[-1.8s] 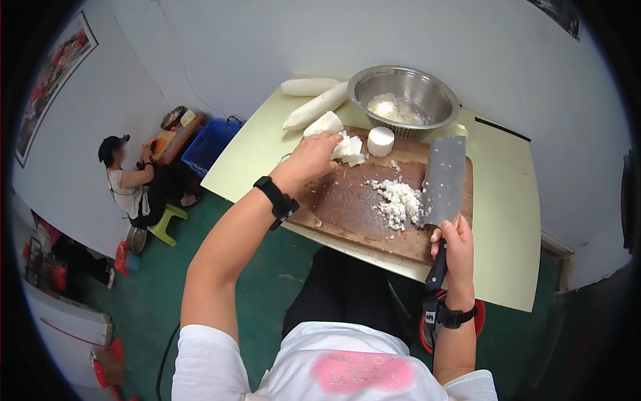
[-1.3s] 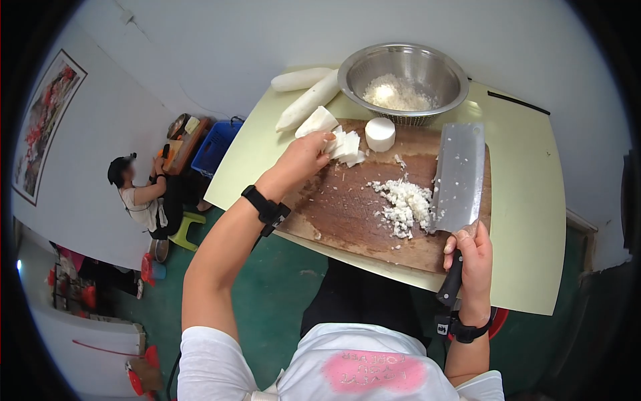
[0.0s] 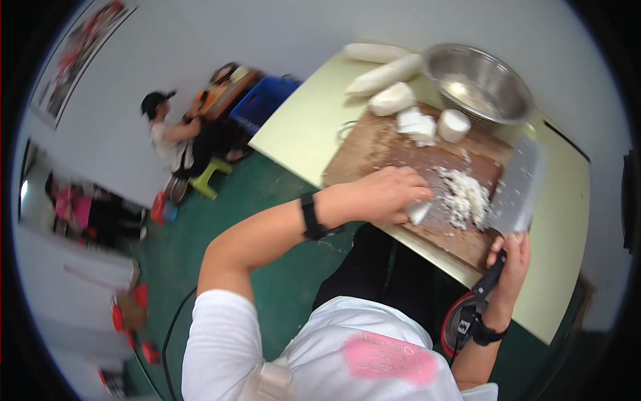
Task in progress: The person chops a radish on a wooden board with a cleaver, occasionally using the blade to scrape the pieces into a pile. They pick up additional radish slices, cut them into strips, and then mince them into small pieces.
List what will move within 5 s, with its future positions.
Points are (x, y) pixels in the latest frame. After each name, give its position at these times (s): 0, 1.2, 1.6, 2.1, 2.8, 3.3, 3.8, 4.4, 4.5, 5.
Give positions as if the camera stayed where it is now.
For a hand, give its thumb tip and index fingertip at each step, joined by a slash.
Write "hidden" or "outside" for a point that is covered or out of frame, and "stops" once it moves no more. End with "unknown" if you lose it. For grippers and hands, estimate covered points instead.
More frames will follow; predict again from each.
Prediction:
steel cleaver with black handle: (515, 196) (419, 193) (476, 161) (488, 176) (501, 178) (452, 184) (452, 176) (458, 166) (459, 172) (453, 168)
small stack of white radish slices: (418, 210) (415, 185) stops
left hand: (402, 213)/(428, 196) (409, 215)/(415, 203) (390, 148)/(417, 140) (421, 181)/(449, 184) (432, 189)/(437, 178) (420, 210)/(424, 203) stops
right hand: (508, 234)/(504, 230) (453, 238)/(458, 226) (495, 208)/(483, 206) (489, 212)/(482, 213) (511, 235)/(516, 234) (483, 225)/(489, 223) (477, 220)/(485, 217) (493, 205)/(503, 201) (496, 205)/(504, 201) (492, 202)/(500, 197)

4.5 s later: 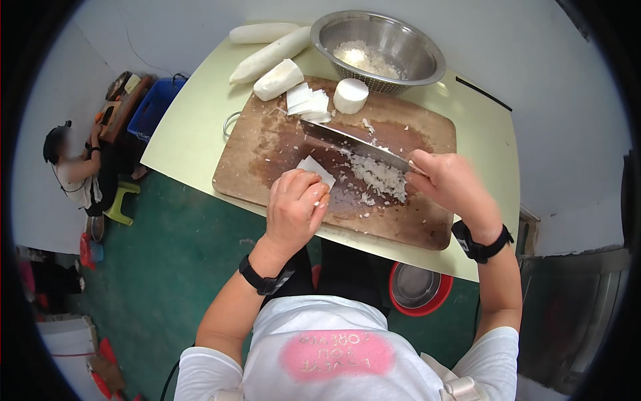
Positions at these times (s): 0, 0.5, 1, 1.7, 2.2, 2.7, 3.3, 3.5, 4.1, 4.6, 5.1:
steel cleaver with black handle: (363, 146) (354, 144) (370, 161) (360, 146) (360, 140) (364, 138) (365, 144) (373, 138) (366, 154) (368, 150) (369, 148)
right hand: (413, 175)/(422, 169) (408, 173)/(417, 166) (422, 186)/(431, 181) (411, 168)/(421, 163) (412, 160)/(421, 155) (416, 159)/(426, 154) (418, 165)/(429, 162) (423, 160)/(435, 155) (415, 177)/(425, 172) (419, 173)/(429, 167) (416, 189)/(426, 183)

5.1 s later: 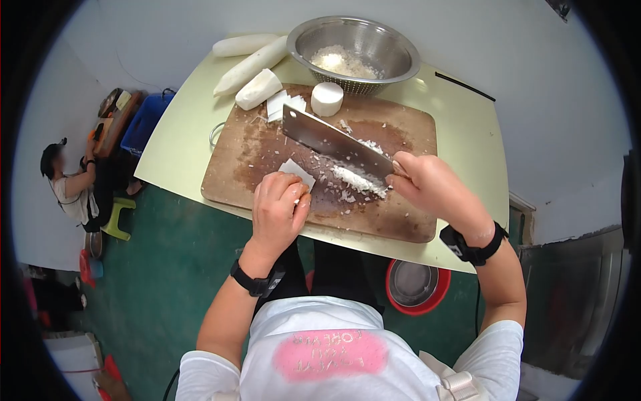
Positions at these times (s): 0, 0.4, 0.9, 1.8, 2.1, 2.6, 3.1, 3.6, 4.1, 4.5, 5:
steel cleaver with black handle: (343, 146) (342, 147) (334, 144) (348, 145) (365, 138) (344, 144) (352, 146) (358, 133) (350, 146) (342, 146) (339, 149)
right hand: (392, 182)/(402, 176) (382, 182)/(393, 180) (388, 175)/(396, 170) (396, 168)/(404, 165) (409, 166)/(417, 162) (396, 168)/(405, 165) (399, 169)/(409, 165) (405, 165)/(414, 161) (397, 169)/(407, 166) (390, 174)/(399, 170) (387, 173)/(397, 170)

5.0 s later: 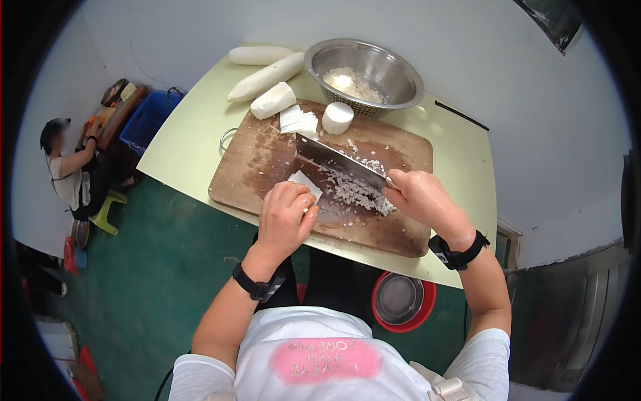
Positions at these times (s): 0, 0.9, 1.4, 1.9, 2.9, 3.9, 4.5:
steel cleaver with black handle: (348, 165) (356, 165) (359, 157) (353, 167) (366, 166) (416, 172) (425, 194)
pile of minced white radish: (360, 186) (360, 186) (360, 186) (360, 186) (360, 186) (360, 186) (358, 173)
right hand: (390, 190)/(399, 188) (394, 193)/(405, 191) (398, 191)/(406, 189) (396, 191)/(403, 189) (406, 191)/(413, 190) (431, 205)/(422, 209) (437, 226)/(427, 228)

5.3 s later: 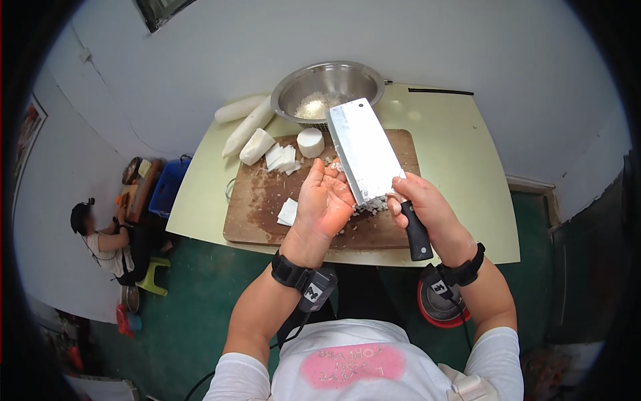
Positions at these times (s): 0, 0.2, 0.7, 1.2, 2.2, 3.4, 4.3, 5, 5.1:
steel cleaver with black handle: (368, 158) (376, 149) (400, 141) (394, 153) (293, 205) (284, 195) (282, 203) stops
left hand: (316, 158)/(348, 149) (326, 169)/(354, 164) (350, 157)/(358, 151) (331, 179)/(333, 164) (298, 224)/(298, 212) (297, 219)/(295, 211) stops
right hand: (395, 179)/(387, 189) (396, 166)/(392, 175) (418, 166)/(413, 175) (411, 190)/(414, 198) (339, 237)/(337, 231) (320, 220)/(322, 214) (324, 228)/(327, 224) stops

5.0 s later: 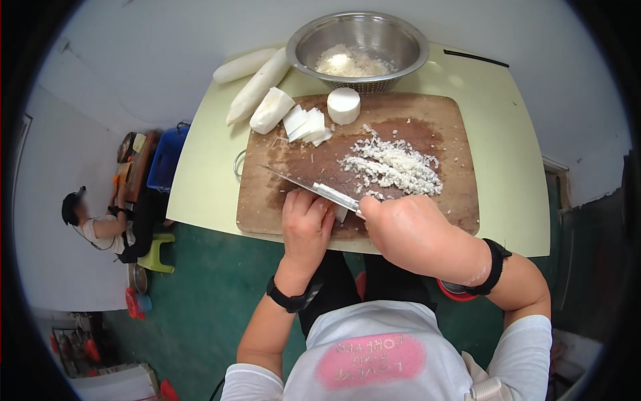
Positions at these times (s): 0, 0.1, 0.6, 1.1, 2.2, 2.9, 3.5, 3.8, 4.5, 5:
steel cleaver with black handle: (319, 191) (317, 192) (323, 192) (316, 185) (306, 191) (310, 193) (316, 199) (305, 184) (305, 187) (302, 191)
right hand: (379, 226)/(380, 218) (376, 225)/(375, 216) (378, 226)/(379, 216) (361, 214)/(366, 208) (365, 226)/(365, 218) (355, 216)/(360, 211) (372, 230)/(372, 221) (355, 213)/(362, 207) (351, 211)/(357, 205) (355, 219)/(359, 215)

